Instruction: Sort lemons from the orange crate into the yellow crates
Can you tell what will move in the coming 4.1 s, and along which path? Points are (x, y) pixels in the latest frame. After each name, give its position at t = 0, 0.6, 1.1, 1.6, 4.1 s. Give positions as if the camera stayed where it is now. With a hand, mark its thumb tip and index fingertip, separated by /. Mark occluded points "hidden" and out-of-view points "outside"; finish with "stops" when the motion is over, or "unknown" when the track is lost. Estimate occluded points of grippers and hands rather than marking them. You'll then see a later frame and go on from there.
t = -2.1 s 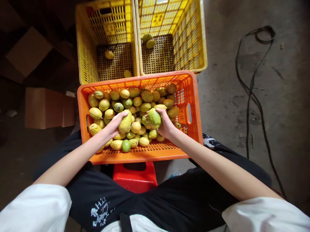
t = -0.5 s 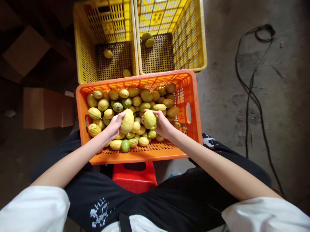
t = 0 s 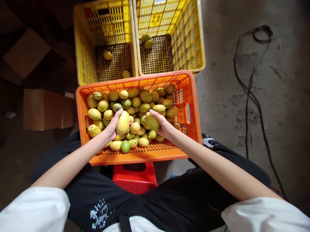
left hand: (126, 106)/(129, 113) (129, 113)/(129, 115) (131, 116)/(129, 116) (128, 110)/(128, 113) (129, 113)/(131, 113)

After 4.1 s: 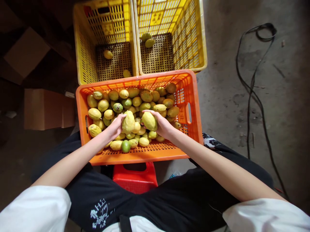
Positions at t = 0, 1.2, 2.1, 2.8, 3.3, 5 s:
right hand: (146, 111)/(143, 111) (149, 111)/(147, 114) (141, 117)/(142, 114) (142, 116)/(147, 114) (143, 111)/(147, 114) (148, 107)/(148, 114)

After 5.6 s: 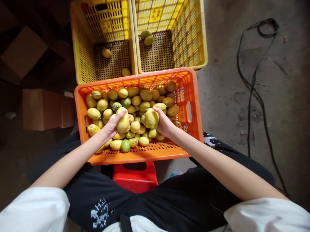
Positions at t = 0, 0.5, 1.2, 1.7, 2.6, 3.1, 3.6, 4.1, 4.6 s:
left hand: (127, 109)/(127, 113) (127, 109)/(129, 110) (128, 110)/(129, 112) (127, 111)/(125, 112) (132, 115)/(129, 114) (132, 115)/(128, 117) (129, 112)/(126, 112) (131, 114)/(128, 114) (122, 108)/(128, 108)
right hand: (149, 105)/(149, 112) (147, 110)/(150, 112) (146, 109)/(149, 111) (148, 110)/(149, 111) (145, 113)/(145, 114) (148, 108)/(148, 113) (148, 108)/(149, 113) unknown

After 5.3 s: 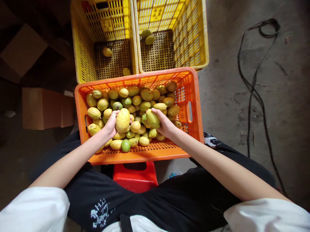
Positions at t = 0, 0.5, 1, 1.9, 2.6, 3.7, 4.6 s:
green-yellow lemon: (153, 119) (153, 120) (151, 120) (152, 121) (151, 120) (150, 127) (151, 124)
left hand: (121, 110)/(129, 109) (126, 111)/(128, 115) (123, 112)/(127, 112) (128, 112)/(127, 112) (124, 108)/(128, 111) (122, 111)/(123, 114) (123, 111)/(131, 111)
right hand: (148, 107)/(149, 113) (145, 110)/(148, 113) (149, 109)/(145, 110) (146, 111)/(148, 114) (148, 108)/(148, 113) (142, 115)/(147, 115) (146, 107)/(147, 113)

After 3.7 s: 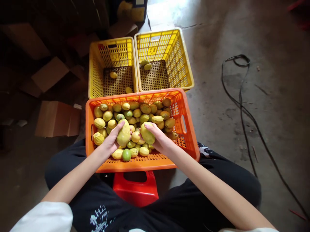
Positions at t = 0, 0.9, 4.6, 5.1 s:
large yellow lemon: (124, 133) (127, 131) (112, 83) (112, 83)
left hand: (125, 120)/(126, 123) (126, 120)/(132, 121) (116, 88)/(109, 77) (117, 132)/(115, 135)
right hand: (141, 123)/(146, 124) (145, 118)/(146, 123) (155, 127)/(156, 125) (159, 126)/(158, 124)

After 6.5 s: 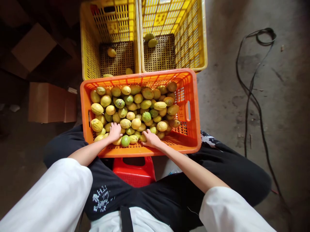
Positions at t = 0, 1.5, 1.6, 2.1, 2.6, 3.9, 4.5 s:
bumpy deep-yellow lemon: (117, 140) (128, 118) (128, 116) (127, 116) (125, 115) (130, 114) (132, 116)
smooth yellow lemon: (144, 137) (156, 117) (160, 115) (160, 114) (159, 114) (157, 114) (154, 116)
left hand: (121, 134)/(120, 128) (130, 107)/(130, 110) (128, 106)/(130, 108) (124, 101)/(131, 107) (123, 106)/(128, 108) (128, 102)/(132, 107) (127, 108)/(136, 104)
right hand: (142, 143)/(142, 135) (151, 108)/(155, 110) (154, 105)/(157, 108) (156, 101)/(158, 105) (156, 99)/(159, 106) (152, 101)/(155, 107) (145, 109)/(149, 110)

